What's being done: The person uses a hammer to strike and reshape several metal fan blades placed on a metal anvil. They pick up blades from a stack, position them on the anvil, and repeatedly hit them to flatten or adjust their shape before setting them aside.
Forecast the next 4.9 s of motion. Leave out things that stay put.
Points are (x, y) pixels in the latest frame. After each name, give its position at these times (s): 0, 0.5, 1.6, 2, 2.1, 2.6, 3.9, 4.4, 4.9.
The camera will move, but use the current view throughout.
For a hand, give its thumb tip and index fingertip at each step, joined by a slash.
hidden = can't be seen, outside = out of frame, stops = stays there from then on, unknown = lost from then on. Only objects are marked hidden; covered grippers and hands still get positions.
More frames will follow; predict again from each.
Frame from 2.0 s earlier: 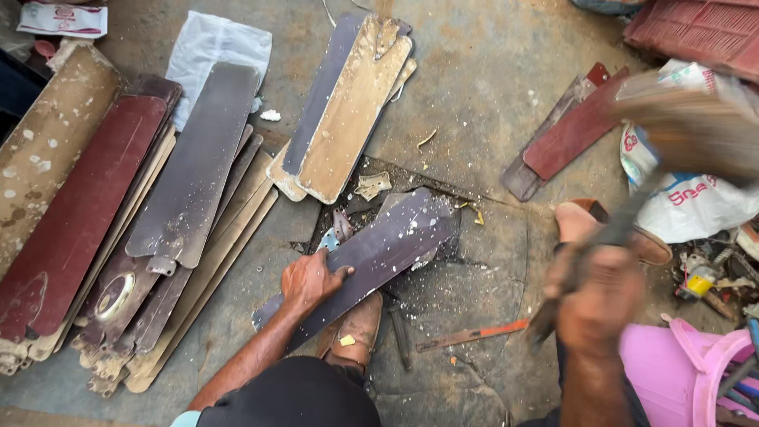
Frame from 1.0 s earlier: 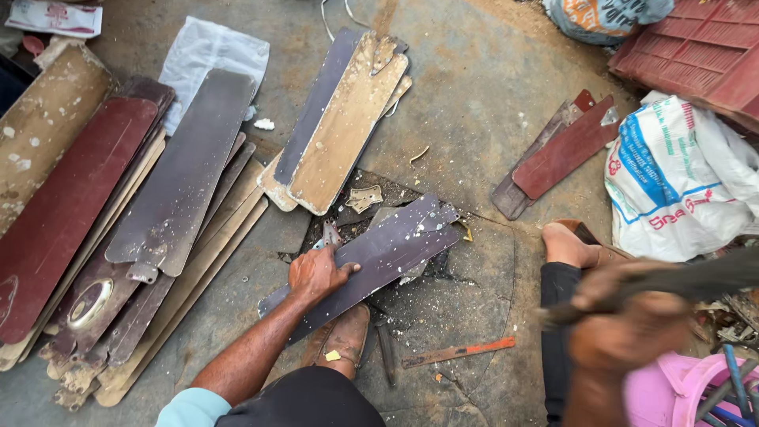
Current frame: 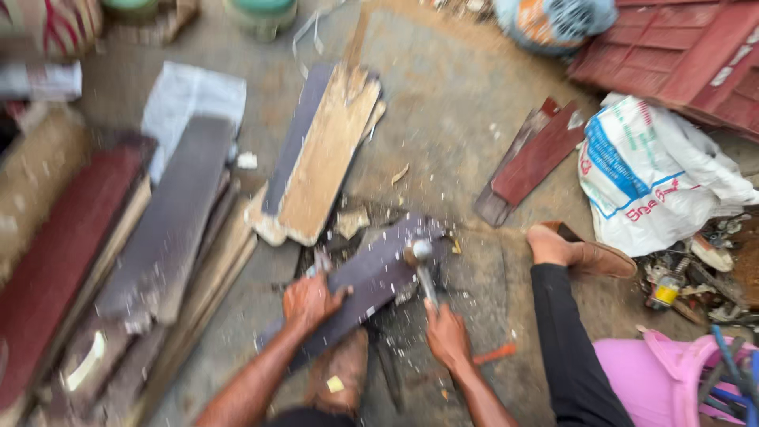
steel-handled hammer: (431, 297) (673, 278) (435, 308) (445, 362) (445, 367) (440, 379) stops
paint-speckled dark purple fan blade: (356, 287) (359, 281) (351, 277) (335, 244) (335, 262) (341, 328) (324, 337) (327, 321) (319, 319)
short steel punch: (390, 372) (390, 372) (390, 372) (390, 372) (390, 372) (390, 372) (390, 372) (396, 373) (405, 281)
left hand: (351, 292)/(327, 272) (353, 291)/(328, 276) (347, 289)/(321, 277) (320, 283)/(318, 303) (319, 285)/(320, 314) (307, 331)/(282, 337) (314, 313)/(291, 328) (325, 306)/(296, 306) (329, 300)/(301, 302)
right hand: (431, 299)/(438, 313) (557, 289)/(538, 280) (438, 320)/(440, 342) (431, 359)/(435, 377) (431, 360)/(435, 377) (420, 367)/(423, 385) (384, 382)/(401, 370) (393, 376)/(400, 376) (398, 286)/(405, 275)

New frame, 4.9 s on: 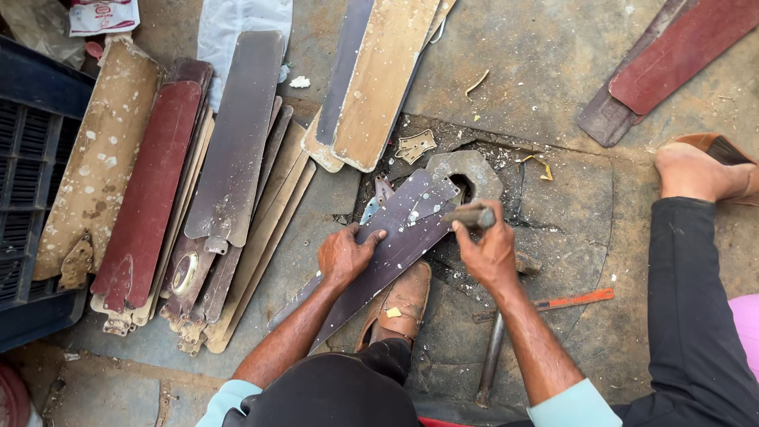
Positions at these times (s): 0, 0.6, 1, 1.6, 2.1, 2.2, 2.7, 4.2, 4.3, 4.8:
steel-handled hammer: (499, 320) (499, 320) (499, 320) (499, 320) (499, 320) (499, 320) (515, 317) (672, 334) (494, 265) (527, 316)
short steel punch: (467, 217) (455, 205) (452, 206) (452, 208) (443, 203) (441, 205) (445, 212) (456, 210) (454, 216) (391, 186)
left hand: (385, 233)/(360, 232) (386, 234)/(361, 233) (422, 237)/(402, 192) (456, 222)/(470, 189) (453, 217)/(458, 197) (452, 218)/(456, 196) (473, 219)/(448, 219) (467, 213)/(459, 217) (467, 223)/(462, 215) (423, 181)/(410, 192)
right hand: (458, 222)/(468, 210) (446, 211)/(457, 194) (443, 210)/(454, 194) (458, 220)/(458, 206) (517, 292)/(522, 281) (509, 309)/(522, 306) (505, 307)/(507, 304) (517, 269)/(524, 257) (505, 286)/(512, 277) (520, 316)/(518, 329)

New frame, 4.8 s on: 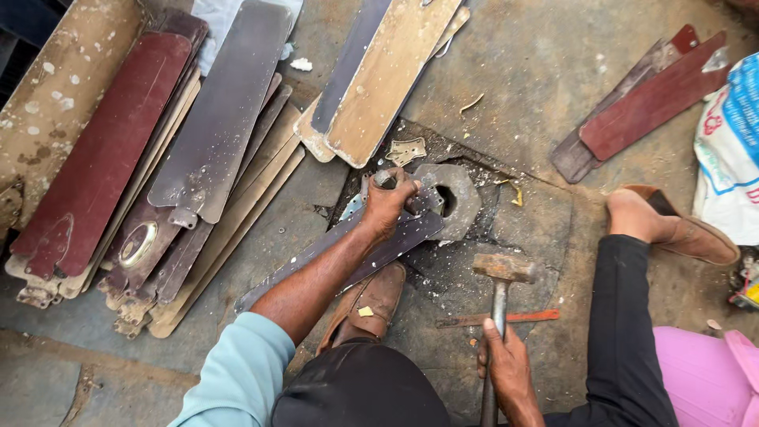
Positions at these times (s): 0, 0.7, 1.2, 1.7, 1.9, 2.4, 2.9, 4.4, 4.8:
steel-handled hammer: (498, 320) (465, 331) (460, 338) (469, 327) (472, 302) (450, 284) (451, 282) (546, 275) (504, 264)
paint-speckled dark purple fan blade: (344, 249) (350, 255) (350, 257) (351, 253) (348, 252) (348, 253) (334, 269) stops
short steel punch: (385, 183) (383, 207) (386, 214) (387, 206) (386, 208) (382, 209) (401, 174) (432, 206) (438, 213)
left hand: (417, 183)/(403, 191) (398, 218)/(383, 202) (403, 220)/(385, 215) (402, 215)/(383, 206) (401, 216)/(382, 208) (400, 209)/(381, 203) (427, 165)/(419, 185) (447, 206)/(436, 209) (454, 224)/(454, 217)
right hand: (489, 321)/(483, 335) (447, 333)/(452, 348) (440, 339)/(446, 353) (448, 333)/(454, 345) (449, 301)/(458, 314) (431, 286)/(442, 291) (433, 282)/(446, 290) (516, 289)/(527, 291) (494, 275)/(518, 261)

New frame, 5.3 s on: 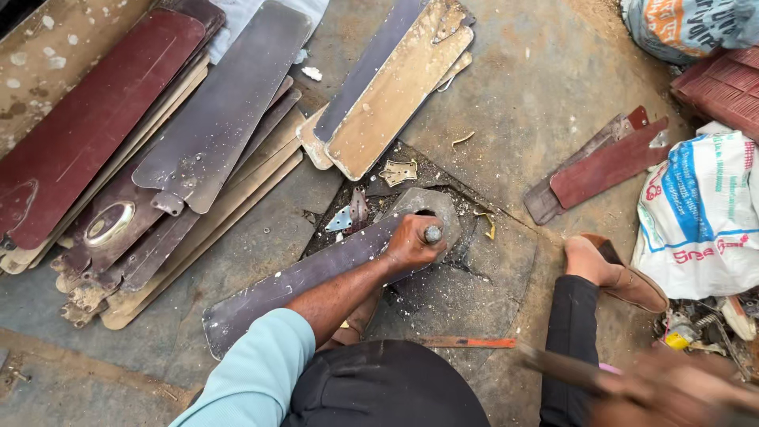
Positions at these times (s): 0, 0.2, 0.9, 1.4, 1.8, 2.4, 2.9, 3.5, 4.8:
steel-handled hammer: (664, 397) (468, 300) (459, 316) (431, 352) (419, 356) (423, 355) (421, 355) (422, 356) (657, 416)
paint-speckled dark purple fan blade: (313, 279) (313, 279) (313, 279) (342, 270) (350, 251) (354, 248) (345, 255) stops
short steel punch: (429, 235) (434, 249) (402, 222) (362, 226) (373, 218) (393, 191) (408, 199) (422, 219) (431, 239)
left hand: (444, 237)/(435, 239) (447, 246)/(445, 240) (418, 225)/(412, 228) (373, 241)/(359, 227) (382, 231)/(365, 224) (418, 184)/(419, 202) (435, 196)/(431, 212) (451, 226)/(427, 231) (445, 240)/(432, 242)
right hand: (538, 323)/(565, 309) (461, 330)/(485, 311) (443, 335)/(452, 328) (416, 367)/(420, 366) (406, 373)/(412, 367) (410, 366)/(415, 360) (410, 367)/(416, 358) (410, 368)/(416, 361) (517, 319)/(524, 318)

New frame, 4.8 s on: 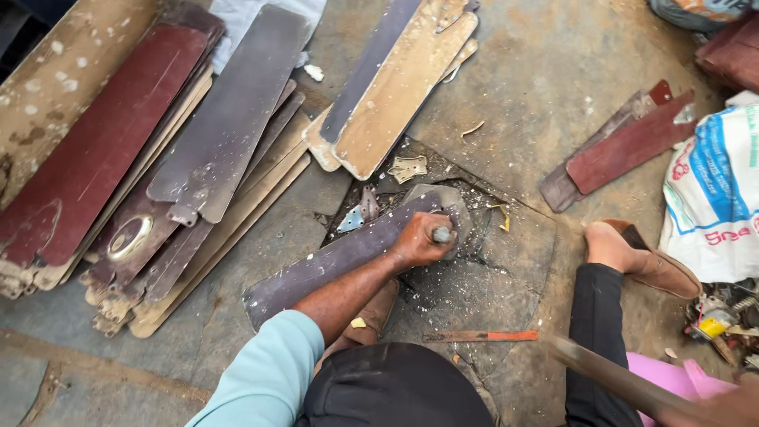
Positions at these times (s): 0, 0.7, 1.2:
steel-handled hammer: (676, 406) (555, 343) (458, 355)
short steel punch: (439, 235) (391, 198) (378, 214)
left hand: (453, 236)/(440, 238) (421, 200)/(410, 211) (396, 215)/(381, 216)
right hand: (528, 312)/(535, 311) (545, 363)/(525, 360) (451, 365)/(446, 382)

